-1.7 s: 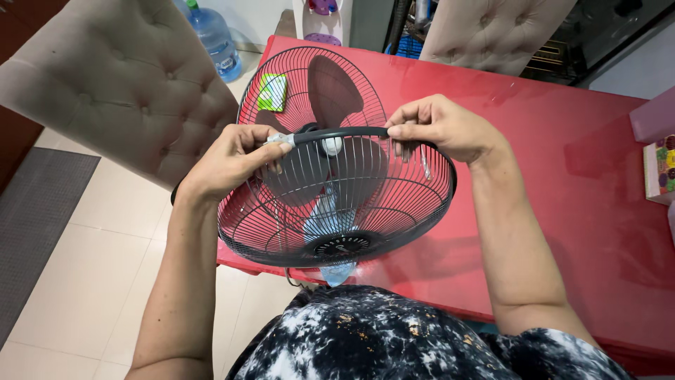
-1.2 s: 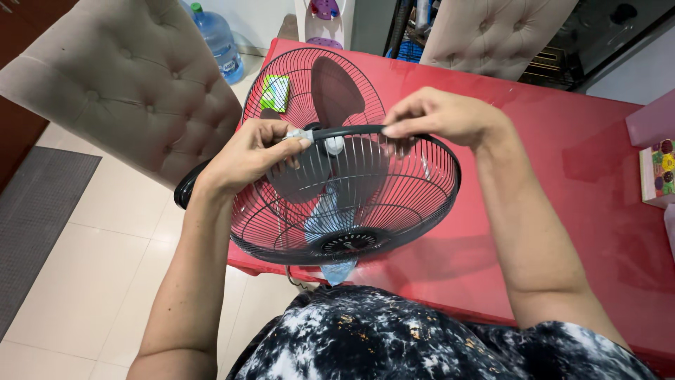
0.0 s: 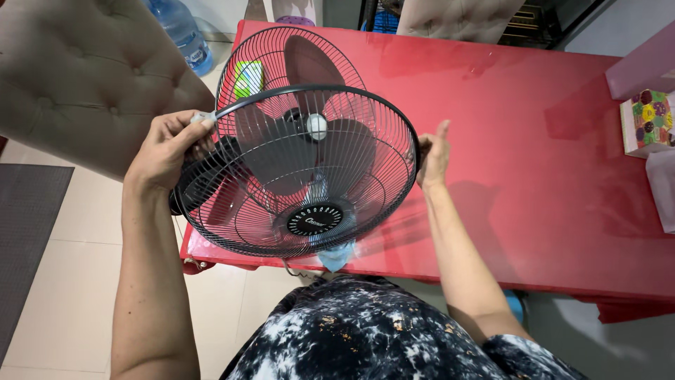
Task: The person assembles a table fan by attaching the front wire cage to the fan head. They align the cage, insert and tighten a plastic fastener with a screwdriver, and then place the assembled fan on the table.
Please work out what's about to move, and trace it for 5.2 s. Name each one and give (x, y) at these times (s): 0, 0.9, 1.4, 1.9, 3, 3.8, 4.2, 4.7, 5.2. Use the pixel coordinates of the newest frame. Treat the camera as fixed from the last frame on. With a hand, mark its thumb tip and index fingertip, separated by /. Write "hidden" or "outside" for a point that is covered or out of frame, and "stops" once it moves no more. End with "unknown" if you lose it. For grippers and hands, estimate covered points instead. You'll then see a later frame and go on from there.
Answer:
black wire front fan cage: (299, 175) (291, 180) (289, 186) (294, 182) (306, 166) (326, 172) (346, 165) (353, 162) (349, 187)
left hand: (208, 122)/(211, 134) (171, 143)/(180, 149) (164, 154)/(173, 156) (163, 151)/(178, 147) (173, 177)/(185, 173) (216, 164)/(226, 172) (283, 124)/(292, 131) (305, 117)/(307, 131) (325, 143)/(325, 150)
right hand: (445, 124)/(424, 150) (406, 152)/(400, 147) (406, 153)/(400, 160) (406, 153)/(399, 139) (424, 120)/(418, 131) (443, 134)/(432, 137) (437, 142)/(427, 141) (426, 147)/(414, 146) (426, 63)/(418, 61)

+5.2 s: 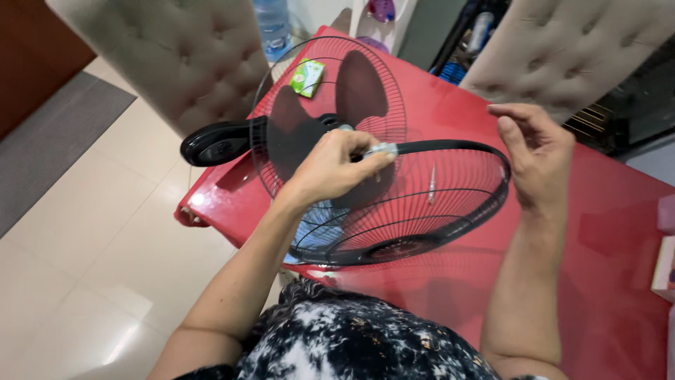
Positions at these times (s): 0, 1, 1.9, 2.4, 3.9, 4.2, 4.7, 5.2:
black wire front fan cage: (397, 207) (409, 197) (385, 206) (393, 211) (390, 217) stops
clear-handled screwdriver: (431, 186) (493, 144) (455, 168) (452, 168) (443, 178) (447, 175) (454, 172) (456, 171)
left hand: (391, 157)/(385, 164) (398, 178)/(390, 181) (397, 177)/(395, 173) (392, 184)/(395, 178) (386, 179)/(384, 171) (386, 179)/(383, 172) (388, 178)/(383, 168) (391, 175)/(387, 166)
right hand: (510, 118)/(501, 114) (495, 153)/(494, 150) (459, 173)/(451, 159) (458, 177)/(449, 154) (452, 176)/(452, 164) (451, 182)/(454, 165) (453, 180)/(461, 165) (451, 177)/(464, 167)

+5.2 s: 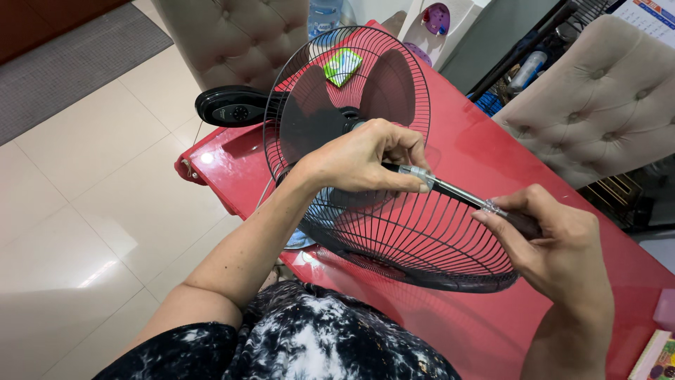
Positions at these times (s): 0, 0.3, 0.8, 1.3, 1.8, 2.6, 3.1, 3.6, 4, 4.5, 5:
black wire front fan cage: (407, 234) (409, 232) (412, 233) (419, 227) (423, 231) (422, 240) (418, 235) (415, 232) (413, 228) (415, 223) (417, 220)
clear-handled screwdriver: (488, 207) (482, 198) (484, 195) (506, 179) (441, 244) (454, 246) stops
left hand: (423, 190)/(420, 180) (423, 188)/(419, 179) (427, 189)/(421, 179) (427, 182)/(431, 162) (430, 190)/(421, 189) (441, 205)/(431, 201) (425, 193)/(416, 196) (424, 190)/(414, 188) (388, 173)/(378, 181) (399, 166)/(385, 175) (368, 160)/(362, 169)
right hand: (482, 211)/(499, 205) (487, 201)/(492, 199) (483, 199)/(491, 196) (508, 192)/(507, 187) (436, 243)/(440, 240) (449, 214)/(458, 191) (455, 204)/(457, 187) (464, 193)/(462, 197) (480, 189)/(477, 196) (486, 180)/(494, 200) (497, 177)/(503, 196)

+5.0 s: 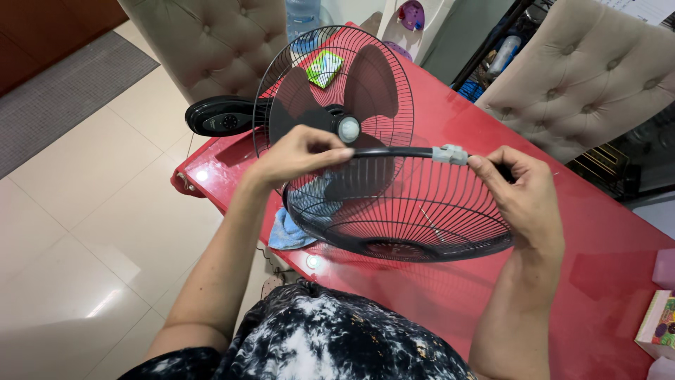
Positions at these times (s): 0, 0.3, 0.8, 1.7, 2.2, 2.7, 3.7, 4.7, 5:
black wire front fan cage: (401, 209) (411, 204) (415, 185) (417, 152) (411, 152) (407, 149) (404, 120) (399, 117) (401, 112)
left hand: (347, 156)/(343, 166) (289, 182)/(298, 177) (297, 157)/(303, 163) (272, 171)/(277, 158) (274, 165)/(276, 156) (266, 161)/(277, 155) (278, 169)/(283, 158) (287, 182)/(285, 168) (285, 175)/(287, 164)
right hand: (471, 158)/(479, 176) (492, 152)/(496, 168) (537, 127)/(528, 141) (568, 118)/(550, 119) (546, 118)/(532, 128) (541, 122)/(530, 151) (514, 129)/(504, 149) (495, 139)/(492, 155) (492, 139)/(492, 156)

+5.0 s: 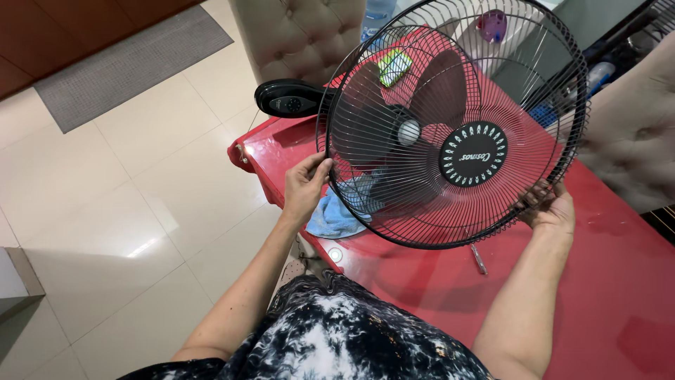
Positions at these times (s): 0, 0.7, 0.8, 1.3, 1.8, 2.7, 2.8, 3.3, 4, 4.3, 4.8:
black wire front fan cage: (458, 125) (467, 119) (465, 119) (469, 114) (465, 115) (454, 108) (457, 108) (465, 101) (438, 108) (428, 112) (412, 111)
left hand: (328, 162)/(331, 152) (346, 175)/(342, 159) (344, 173)/(340, 158) (342, 172)/(343, 154) (339, 170)/(342, 154) (345, 170)/(342, 156) (345, 169)/(342, 156) (343, 165)/(351, 143) (346, 168)/(335, 156) (340, 169)/(337, 161) (337, 164)/(338, 158)
right hand: (556, 175)/(551, 192) (558, 176)/(549, 192) (558, 177)/(548, 192) (556, 172)/(549, 190) (553, 174)/(545, 192) (553, 167)/(535, 186) (555, 167)/(536, 186) (541, 172)/(532, 195) (530, 167)/(511, 187) (521, 167)/(503, 183) (499, 171)/(485, 175)

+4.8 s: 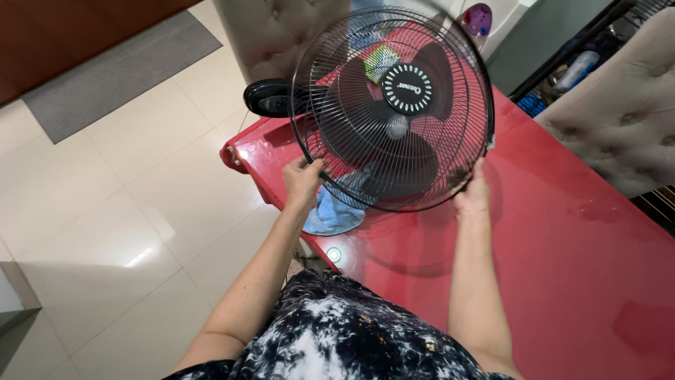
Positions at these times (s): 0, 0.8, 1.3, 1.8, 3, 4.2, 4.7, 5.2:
black wire front fan cage: (394, 103) (400, 114) (408, 134) (407, 181) (440, 216) (438, 216) (429, 214) (427, 216)
clear-handled screwdriver: (467, 242) (467, 242) (467, 242) (467, 242) (463, 253) (510, 214) stops
left hand: (321, 159)/(322, 153) (310, 157)/(313, 157) (329, 219)/(336, 226) (433, 200)/(446, 175) (470, 176)/(474, 160) (458, 186)/(466, 166) stops
right hand: (485, 160)/(471, 165) (491, 165)/(477, 171) (552, 150)/(529, 181) (529, 159)/(529, 187) (464, 243)/(480, 241) (516, 212)/(519, 194) (521, 207)/(537, 189) (507, 205)/(527, 199)

